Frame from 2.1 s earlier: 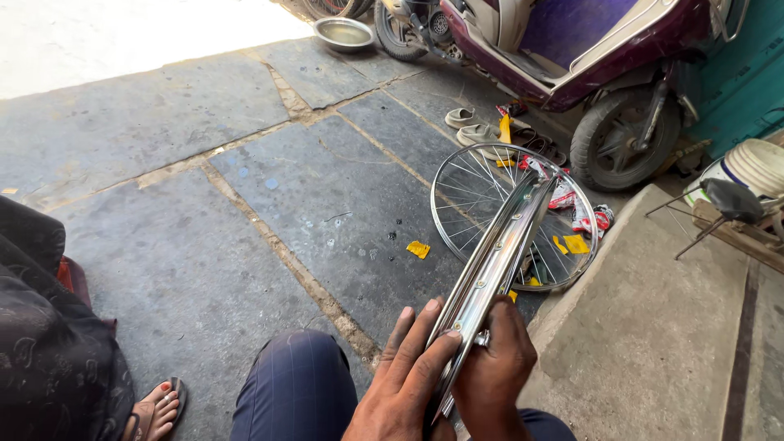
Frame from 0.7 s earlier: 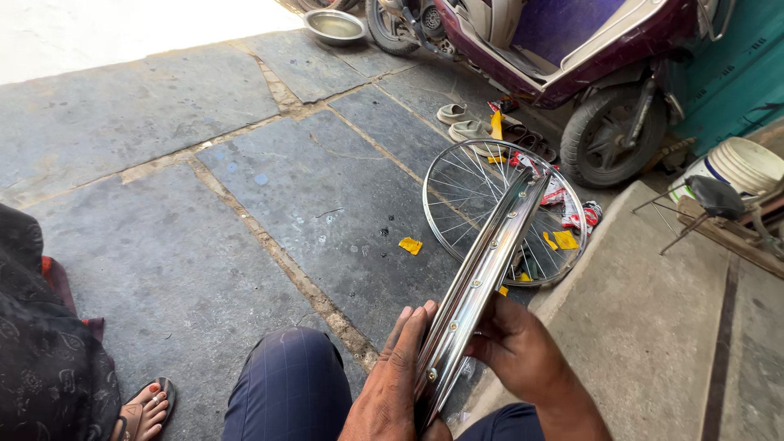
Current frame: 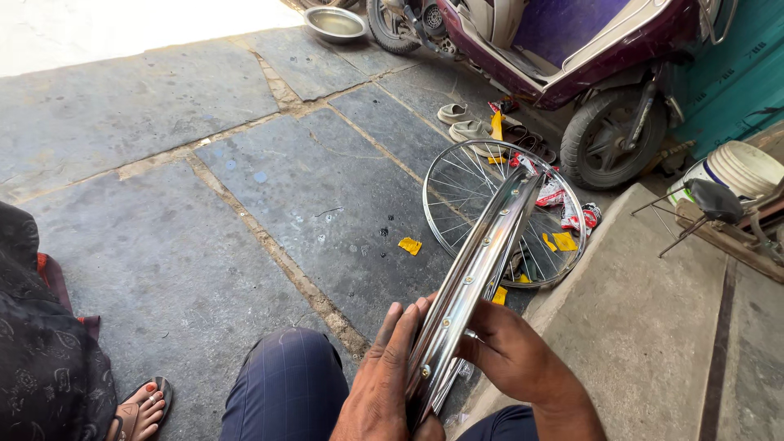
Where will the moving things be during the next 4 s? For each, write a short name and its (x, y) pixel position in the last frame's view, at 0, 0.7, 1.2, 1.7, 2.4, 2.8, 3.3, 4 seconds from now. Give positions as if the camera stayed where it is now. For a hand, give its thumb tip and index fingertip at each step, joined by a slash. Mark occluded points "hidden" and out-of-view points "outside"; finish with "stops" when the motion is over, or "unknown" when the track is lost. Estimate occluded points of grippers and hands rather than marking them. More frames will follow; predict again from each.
chrome spoked bicycle wheel: (477, 282) (487, 248) (490, 250) (492, 257) (490, 260) (483, 259) (483, 255) (487, 278)
small metal spoke wrench: (472, 333) hidden hidden (706, 382) hidden hidden hidden hidden
right hand: (452, 343)/(440, 303) (526, 300)/(532, 282) (522, 313)/(532, 290) (505, 340)/(527, 319) (455, 330)/(461, 306) (451, 321)/(446, 286) (447, 311)/(461, 292) (451, 337)/(468, 328)

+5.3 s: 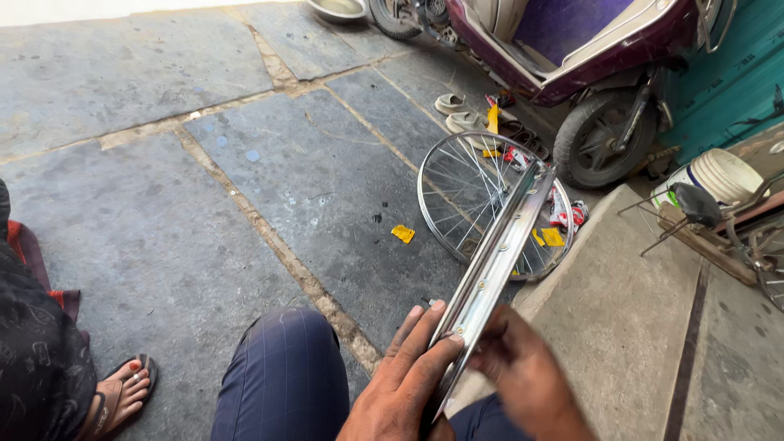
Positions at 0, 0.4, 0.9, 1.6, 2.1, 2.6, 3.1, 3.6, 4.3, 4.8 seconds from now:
chrome spoked bicycle wheel: (496, 272) (497, 282) (499, 274) (491, 278) (488, 267) (513, 260) (499, 253) (509, 257) (507, 262) (510, 270)
small metal spoke wrench: hidden hidden (487, 357) (479, 353) (458, 374) hidden hidden hidden hidden hidden
left hand: (435, 391)/(456, 339) (447, 380)/(458, 342) (428, 405)/(456, 343) (436, 390)/(451, 344) (431, 381)/(434, 350) (468, 347)/(478, 309) (455, 341)/(464, 299) (462, 346)/(470, 304) (441, 387)/(466, 307) (439, 394)/(466, 331)
right hand: (462, 351)/(471, 319) (446, 336)/(447, 311) (454, 346)/(461, 316) (449, 331)/(468, 318) (457, 348)/(464, 332) (478, 305)/(474, 288) (464, 322)/(473, 302) (453, 334)/(458, 286) (470, 326)/(472, 297) (475, 339)/(463, 299)

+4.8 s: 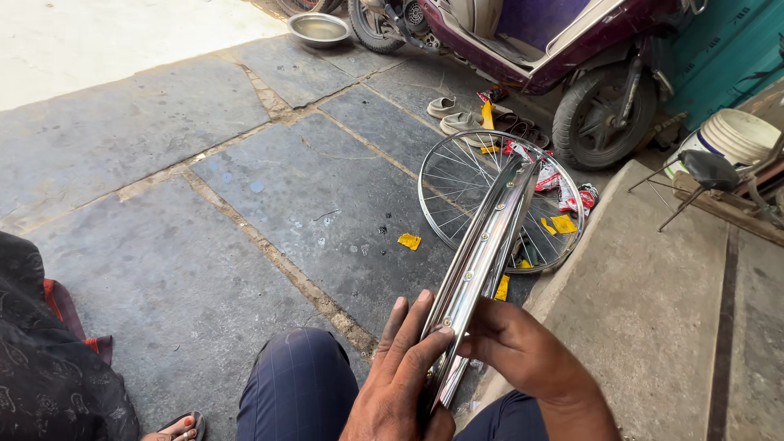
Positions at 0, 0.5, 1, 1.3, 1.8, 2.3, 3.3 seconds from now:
chrome spoked bicycle wheel: (483, 267) (483, 266) (471, 270) (479, 264) (469, 276) stops
left hand: (425, 400)/(444, 334) (431, 402)/(445, 333) (425, 395)/(434, 333) (430, 399)/(438, 336) (426, 400)/(434, 338) (421, 398)/(431, 335) (413, 375)/(417, 348)
right hand: (458, 341)/(442, 302) (459, 340)/(455, 307) (438, 335)/(423, 302) (438, 318)/(450, 297) (442, 333)/(441, 300) (447, 346)/(430, 315) (442, 348)/(442, 331)

